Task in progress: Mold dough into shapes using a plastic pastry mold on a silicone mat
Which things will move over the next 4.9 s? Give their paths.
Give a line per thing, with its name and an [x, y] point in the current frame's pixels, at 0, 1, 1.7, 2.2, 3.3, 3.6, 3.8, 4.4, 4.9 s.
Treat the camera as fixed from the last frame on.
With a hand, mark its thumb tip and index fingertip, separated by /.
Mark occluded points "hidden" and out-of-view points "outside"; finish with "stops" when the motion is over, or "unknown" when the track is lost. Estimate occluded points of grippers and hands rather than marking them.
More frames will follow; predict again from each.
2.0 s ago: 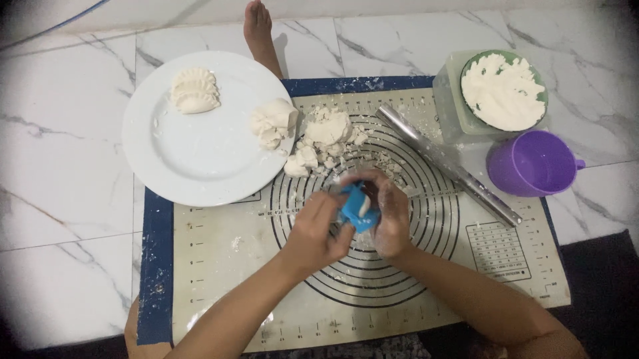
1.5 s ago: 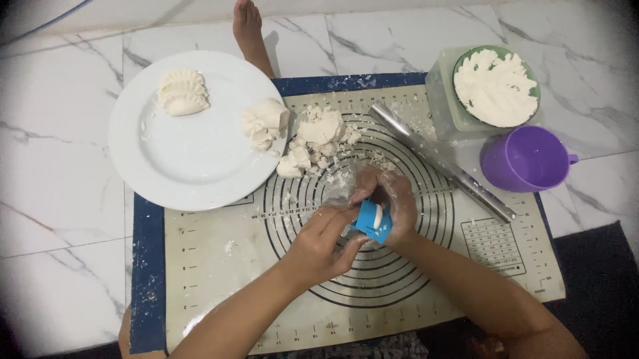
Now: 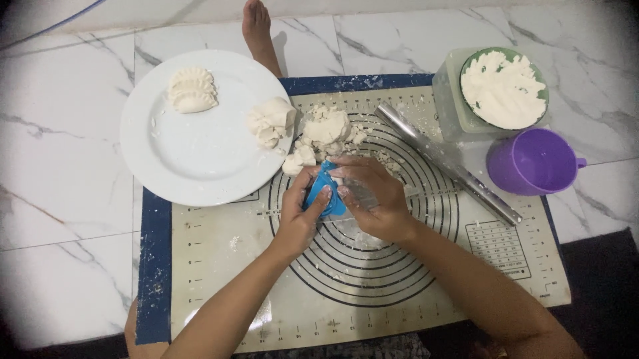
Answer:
blue plastic pastry mold: [326, 191] [311, 175] [320, 177] [322, 178] [325, 172] [331, 176] [334, 177] stops
left hand: [329, 187]/[333, 175] [308, 173]/[307, 165] [337, 198]/[326, 149] [339, 204]/[319, 146] [322, 189]/[322, 157] [326, 192]/[324, 187] [332, 191]/[328, 188] [340, 196]/[331, 193] [337, 203]/[326, 195]
right hand: [345, 188]/[337, 176] [346, 184]/[343, 176] [345, 192]/[347, 177] [347, 191]/[345, 178] [331, 192]/[350, 154] [339, 186]/[352, 155] stops

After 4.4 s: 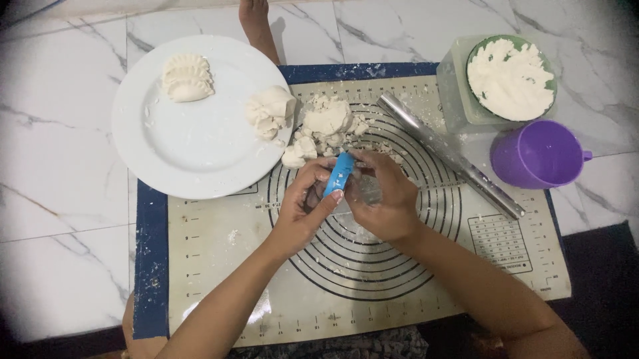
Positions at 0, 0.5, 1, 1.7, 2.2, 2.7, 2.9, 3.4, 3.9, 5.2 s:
blue plastic pastry mold: [339, 176] [337, 176] [331, 177] [339, 181] [335, 179] [305, 172] [221, 153] [129, 152] [152, 147] [298, 181]
dough dumpling: [352, 171] [352, 172] [349, 178] [359, 182] [361, 173] [358, 162] [352, 164] [196, 99] [199, 106] [199, 106]
ring of excess dough: hidden hidden hidden hidden hidden hidden [224, 153] [125, 148] [147, 144] [299, 182]
left hand: [342, 192]/[333, 188] [340, 199]/[329, 191] [332, 202]/[321, 195] [345, 208]/[333, 201] [337, 202]/[325, 195] [297, 187]/[291, 179] [189, 173]/[202, 114] [83, 170]/[77, 128] [110, 160]/[111, 118] [261, 184]/[305, 141]
right hand: [349, 179]/[354, 151] [347, 179]/[354, 149] [340, 191]/[350, 152] [346, 186]/[355, 153] [345, 180]/[353, 154] [357, 159]/[353, 144] [360, 157]/[360, 148] [204, 94]/[204, 84] [266, 100]/[277, 87] [367, 214]/[372, 203]

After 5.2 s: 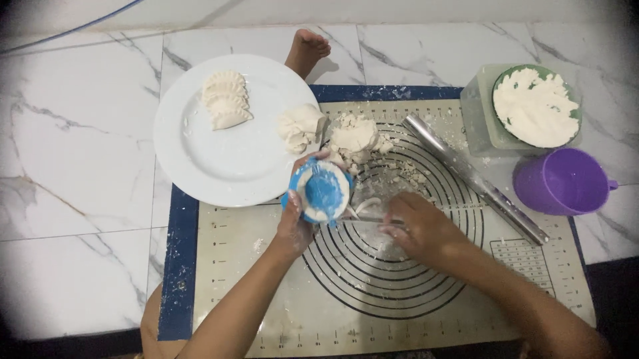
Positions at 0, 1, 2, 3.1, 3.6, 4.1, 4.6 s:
blue plastic pastry mold: [321, 190] [343, 212] [348, 228] [344, 219] [327, 208] [332, 210] [334, 214]
clear plastic knife: [397, 223] [408, 207] [403, 199] [423, 204] [406, 197] [407, 203] [404, 205]
ring of excess dough: [323, 191] [347, 212] [351, 229] [379, 231] stops
left hand: [288, 192]/[328, 152] [322, 189]/[345, 180] [328, 194]/[366, 209] [332, 187]/[370, 193] [324, 213]/[339, 170] [329, 220]/[345, 173] [327, 213]/[349, 189]
right hand: [383, 226]/[388, 215] [378, 192]/[373, 186] [378, 199]/[366, 200] [378, 207]/[383, 206] [383, 194]/[363, 184] [383, 196]/[358, 183] [377, 197]/[366, 195]

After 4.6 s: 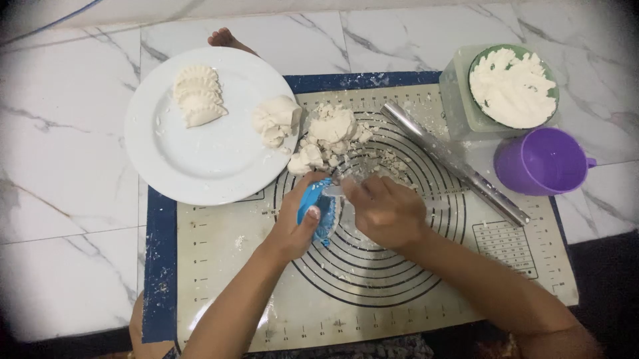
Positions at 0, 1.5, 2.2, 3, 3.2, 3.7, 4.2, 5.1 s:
blue plastic pastry mold: [318, 209] [316, 205] [320, 208] [325, 217] [313, 217] [308, 227] [308, 229] [310, 238]
clear plastic knife: [391, 198] [392, 191] [393, 193] [377, 215] [376, 207] [366, 222] [366, 227] [363, 230]
left hand: [308, 209]/[333, 184] [327, 212]/[331, 174] [334, 221]/[334, 183] [343, 231]/[341, 193] [327, 232]/[328, 184] [324, 244]/[326, 198] [327, 248]/[326, 197] [330, 257]/[329, 205]
right hand: [361, 192]/[350, 190] [365, 188]/[348, 174] [356, 192]/[343, 187] [353, 208]/[348, 212] [350, 204]/[348, 210] [342, 216]/[355, 233] [343, 224]/[354, 246] [336, 228]/[357, 244]

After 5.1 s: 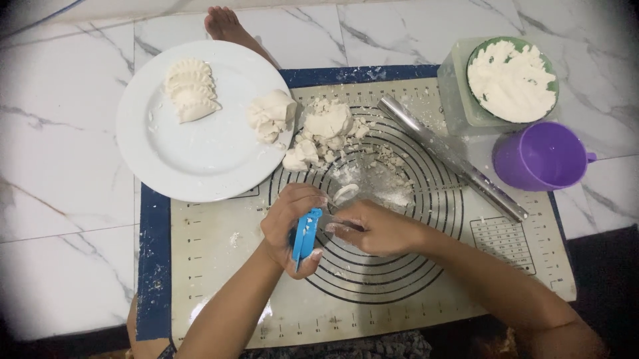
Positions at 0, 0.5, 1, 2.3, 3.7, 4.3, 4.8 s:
blue plastic pastry mold: [307, 236] [303, 234] [303, 232] [303, 205] [311, 203] [312, 202] [318, 209]
clear plastic knife: [361, 228] [359, 229] [361, 226] [368, 200] [382, 196] stops
left hand: [327, 255]/[326, 203] [324, 256]/[320, 204] [322, 254]/[321, 200] [320, 218]/[317, 172] [322, 213]/[327, 174] [306, 194]/[327, 171] [326, 215]/[331, 179]
right hand: [334, 226]/[355, 243] [331, 231]/[349, 247] [336, 225]/[349, 244] [351, 197]/[350, 209] [360, 192]/[355, 189] [357, 190]/[352, 181] [360, 193]/[347, 183]

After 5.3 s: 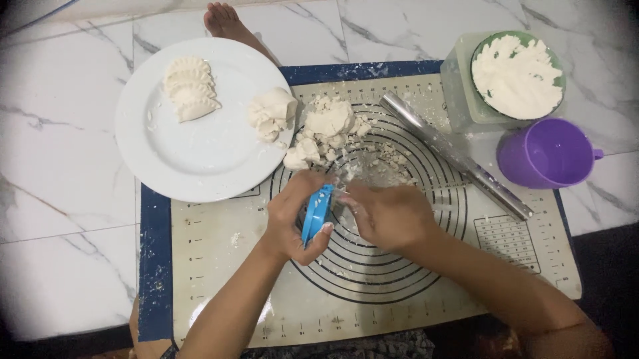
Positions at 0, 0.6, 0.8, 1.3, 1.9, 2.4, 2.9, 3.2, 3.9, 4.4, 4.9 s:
blue plastic pastry mold: [318, 213] [304, 198] [310, 199] [313, 207] [311, 220] [300, 202] [310, 206] [309, 210] [307, 210] [305, 204] [311, 214]
clear plastic knife: [382, 202] [381, 215] [386, 196] [378, 204] [370, 224] [367, 230] [383, 201] [384, 201] [379, 202] [379, 204] [369, 215]
left hand: [333, 228]/[332, 182] [312, 211]/[308, 161] [317, 212]/[320, 167] [325, 221]/[326, 180] [324, 241]/[328, 193] [307, 224]/[298, 177] [321, 224]/[321, 175] [321, 230]/[322, 180] [319, 229]/[321, 178] [317, 223]/[314, 174] [326, 232]/[329, 182]
right hand: [349, 201]/[350, 193] [354, 216]/[355, 219] [356, 189]/[363, 193] [353, 206]/[354, 197] [347, 219]/[357, 243] [345, 227]/[343, 239] [351, 189]/[362, 189] [348, 195]/[362, 206] [349, 197]/[359, 205] [350, 198]/[354, 205] [340, 207]/[338, 211]

